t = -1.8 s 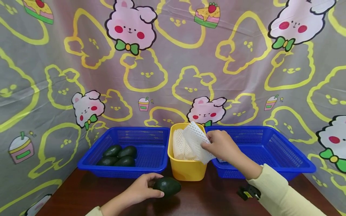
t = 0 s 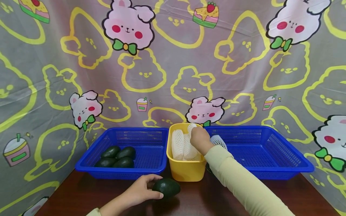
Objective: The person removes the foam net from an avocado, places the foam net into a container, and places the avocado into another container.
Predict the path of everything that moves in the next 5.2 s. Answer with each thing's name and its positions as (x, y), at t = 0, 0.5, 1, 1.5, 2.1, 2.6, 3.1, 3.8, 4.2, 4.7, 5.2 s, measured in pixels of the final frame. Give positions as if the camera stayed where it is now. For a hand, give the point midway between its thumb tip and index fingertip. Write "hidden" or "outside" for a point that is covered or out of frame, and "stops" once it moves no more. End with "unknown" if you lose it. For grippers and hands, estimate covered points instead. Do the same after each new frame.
dark green avocado: (167, 188) (166, 187) (166, 187) (167, 187) (153, 175) (142, 153) (140, 148) (143, 151) (145, 152) (145, 155) (144, 157)
white foam net: (191, 130) (192, 130) (193, 130) (196, 140) stops
left hand: (162, 188) (163, 188) (163, 187) (162, 187) (148, 173) (137, 153) (137, 148) (141, 151) (144, 153) (144, 156) (143, 157)
right hand: (194, 138) (191, 136) (191, 136) (184, 141) (177, 149) (168, 157) (160, 177) (159, 171) stops

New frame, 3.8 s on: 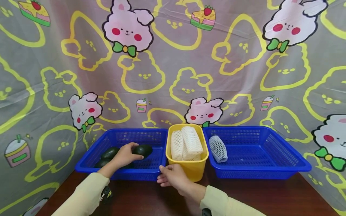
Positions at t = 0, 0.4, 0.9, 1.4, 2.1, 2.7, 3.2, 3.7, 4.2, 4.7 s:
left hand: (141, 151) (143, 153) (144, 157) (142, 158) (142, 154) (142, 151) (144, 147) (156, 152) (173, 165) (195, 175)
right hand: (158, 171) (157, 172) (158, 172) (158, 172) (158, 172) (160, 174) (167, 174) (180, 168) (198, 162) (212, 149)

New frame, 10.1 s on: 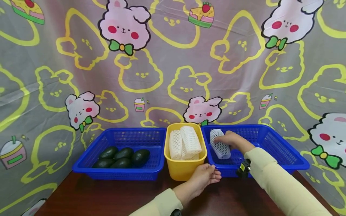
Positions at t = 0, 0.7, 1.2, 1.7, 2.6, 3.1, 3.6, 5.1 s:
dark green avocado: (220, 144) (221, 146) (222, 144) (220, 151) (199, 184) (190, 195) (187, 198) (190, 197)
white foam net: (220, 144) (221, 146) (222, 145) (220, 151) (197, 184) (189, 195) (186, 198) (190, 197)
left hand: (217, 169) (213, 174) (206, 176) (197, 179) (173, 181) (171, 192) (172, 195) (177, 197)
right hand: (220, 141) (220, 145) (222, 144) (219, 149) (197, 186) (190, 198) (187, 199) (197, 199)

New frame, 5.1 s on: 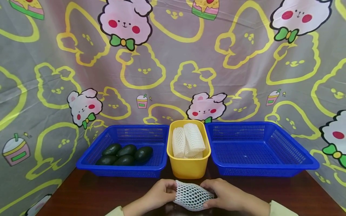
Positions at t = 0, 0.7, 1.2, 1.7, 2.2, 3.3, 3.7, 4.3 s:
dark green avocado: (192, 196) (193, 196) (190, 196) (186, 194) (182, 190) (178, 191) (177, 191) (174, 192)
white foam net: (192, 196) (194, 195) (194, 195) (193, 196) (194, 192) (197, 192) (197, 193) (200, 190)
left hand: (180, 196) (187, 195) (183, 194) (182, 197) (179, 192) unknown
right hand: (200, 199) (201, 200) (201, 200) (203, 200) (205, 193) (202, 191) (198, 192) (204, 187)

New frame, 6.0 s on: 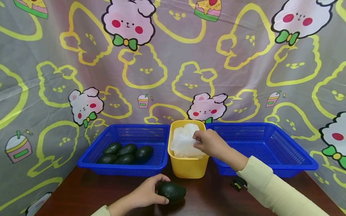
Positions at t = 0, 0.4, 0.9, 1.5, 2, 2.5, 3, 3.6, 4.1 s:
dark green avocado: (171, 192) (171, 191) (170, 191) (169, 190) (167, 186) (162, 185) (152, 174) (143, 153) (144, 152)
white foam net: (187, 146) (184, 151) (183, 153) stops
left hand: (169, 192) (168, 192) (168, 192) (167, 190) (164, 187) (159, 185) (148, 173) (141, 153) (142, 152)
right hand: (193, 145) (193, 151) (192, 154) (190, 155) (190, 150) (188, 152) (180, 165) (163, 177) (161, 173)

